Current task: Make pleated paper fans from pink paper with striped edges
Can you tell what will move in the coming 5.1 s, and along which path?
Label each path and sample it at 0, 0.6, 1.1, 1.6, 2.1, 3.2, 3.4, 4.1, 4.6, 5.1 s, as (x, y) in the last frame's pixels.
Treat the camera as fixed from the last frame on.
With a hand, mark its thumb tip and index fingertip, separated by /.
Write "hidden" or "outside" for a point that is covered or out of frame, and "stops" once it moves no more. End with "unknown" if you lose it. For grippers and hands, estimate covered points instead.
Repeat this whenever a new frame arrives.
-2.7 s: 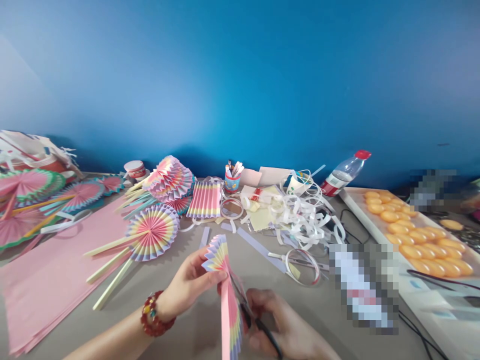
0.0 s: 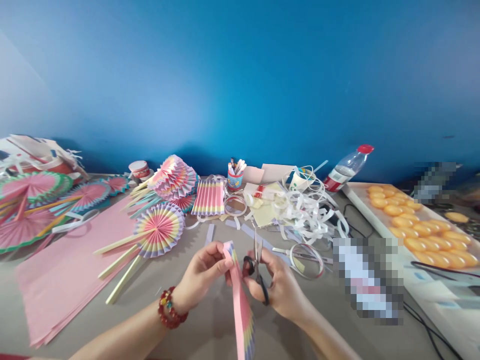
black-handled scissors: (257, 267) (263, 255) (244, 272) (244, 276) (245, 279) stops
pleated pink paper with striped edges: (240, 295) (237, 298) (233, 282) (236, 285) (237, 287) (235, 284) (234, 284) (237, 287) (238, 288) (240, 290)
left hand: (231, 259)/(227, 261) (230, 259)/(225, 261) (222, 250)/(218, 253) (224, 251)/(220, 253) (225, 251)/(220, 255) (225, 250)/(220, 253) (225, 250)/(220, 253) (229, 255)/(222, 258) (231, 257)/(224, 260) (232, 259)/(226, 262)
right hand: (250, 279)/(251, 272) (260, 260)/(264, 257) (242, 293)/(256, 286) (244, 298)/(260, 291) (245, 301)/(263, 293) (242, 302)/(262, 293) stops

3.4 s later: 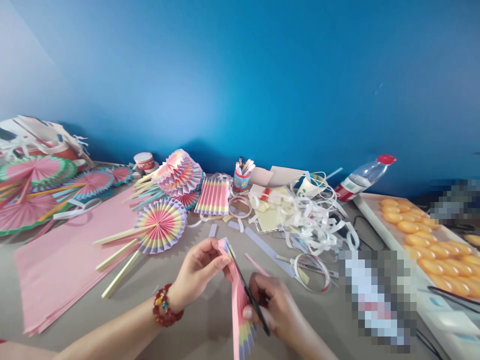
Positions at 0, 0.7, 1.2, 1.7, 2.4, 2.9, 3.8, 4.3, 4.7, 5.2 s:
black-handled scissors: (247, 290) (250, 290) (249, 291) (251, 292) (249, 291) (248, 289) (266, 263) (263, 272) (266, 288) (266, 288)
pleated pink paper with striped edges: (238, 295) (240, 299) (242, 300) (243, 302) (242, 303) (242, 303) (239, 284) (225, 277) (218, 268) (218, 302)
left hand: (229, 256)/(224, 258) (234, 263)/(226, 264) (235, 265)/(227, 266) (237, 267)/(230, 269) (237, 267)/(232, 270) (236, 266)/(231, 268) (228, 259)/(227, 255) (219, 244)/(220, 244) (223, 241)/(224, 246) (237, 273)/(241, 280)
right hand: (245, 317)/(264, 305) (244, 315)/(262, 305) (242, 315)/(260, 304) (243, 314)/(260, 304) (241, 313)/(259, 304) (241, 309)/(261, 302) (258, 264)/(272, 269) (268, 284)/(277, 282) (251, 262)/(253, 263) (238, 281)/(239, 271)

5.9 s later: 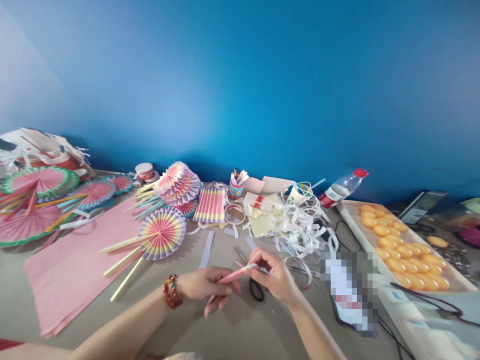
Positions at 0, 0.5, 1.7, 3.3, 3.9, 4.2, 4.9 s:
pleated pink paper with striped edges: (230, 278) (235, 282) (194, 235) (230, 255) (230, 252) (236, 255) (237, 260)
pleated pink paper with striped edges: (211, 204) (211, 204) (218, 206) (244, 238) (241, 237) (247, 239) (254, 236)
left hand: (236, 289)/(240, 295) (234, 272)/(241, 293) (194, 226)/(193, 222) (231, 244)/(235, 244) (231, 243)/(234, 251) unknown
right hand: (246, 268)/(252, 270) (250, 268)/(254, 269) (234, 213)/(233, 206) (242, 250)/(241, 246) (250, 248)/(247, 247) (256, 243)/(253, 239) (253, 242)/(252, 241)

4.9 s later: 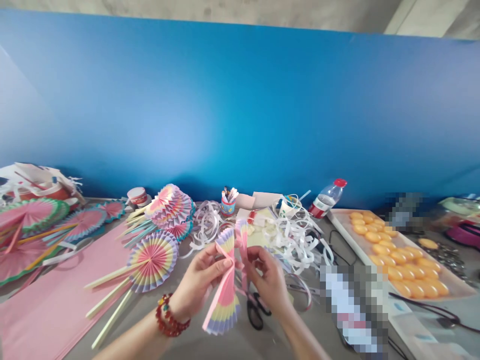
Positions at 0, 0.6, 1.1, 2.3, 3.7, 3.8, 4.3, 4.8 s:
pleated pink paper with striped edges: (226, 281) (230, 272) (230, 269) (228, 266) (227, 263) stops
pleated pink paper with striped edges: (243, 254) (236, 258) (236, 257) (232, 258) (231, 256) stops
left hand: (233, 260)/(235, 252) (230, 255)/(231, 246) (231, 257)/(231, 251) (229, 258)/(232, 252) (227, 254)/(228, 253) stops
right hand: (244, 261)/(243, 260) (241, 274)/(237, 267) (240, 277)/(234, 270) (241, 280)/(235, 268) (240, 276)/(234, 262) (240, 275)/(233, 260) (237, 271)/(232, 257) (234, 271)/(231, 256)

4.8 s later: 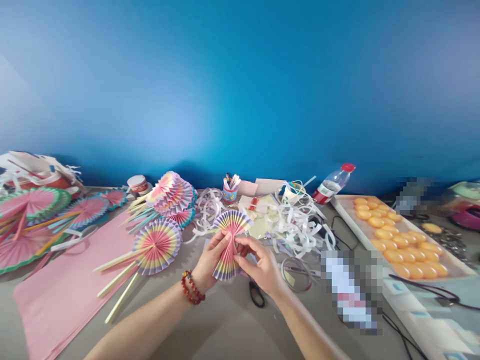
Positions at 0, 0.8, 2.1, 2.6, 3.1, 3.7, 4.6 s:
pleated pink paper with striped edges: (229, 245) (223, 238) (227, 239) (229, 240) (224, 245) (221, 247) (219, 251)
pleated pink paper with striped edges: (233, 238) (226, 232) (228, 235) (231, 237) (226, 245) (223, 247) (221, 251)
left hand: (230, 236)/(230, 236) (222, 230)/(223, 234) (226, 234)/(224, 236) (227, 234)/(228, 237) (221, 225)/(224, 228) (221, 227)/(222, 223) (222, 228)/(221, 220)
right hand: (237, 256)/(234, 242) (241, 250)/(239, 254) (221, 267)/(228, 268) (232, 268)/(232, 268) (231, 270)/(232, 274) (227, 271)/(228, 273) (224, 276)/(222, 276)

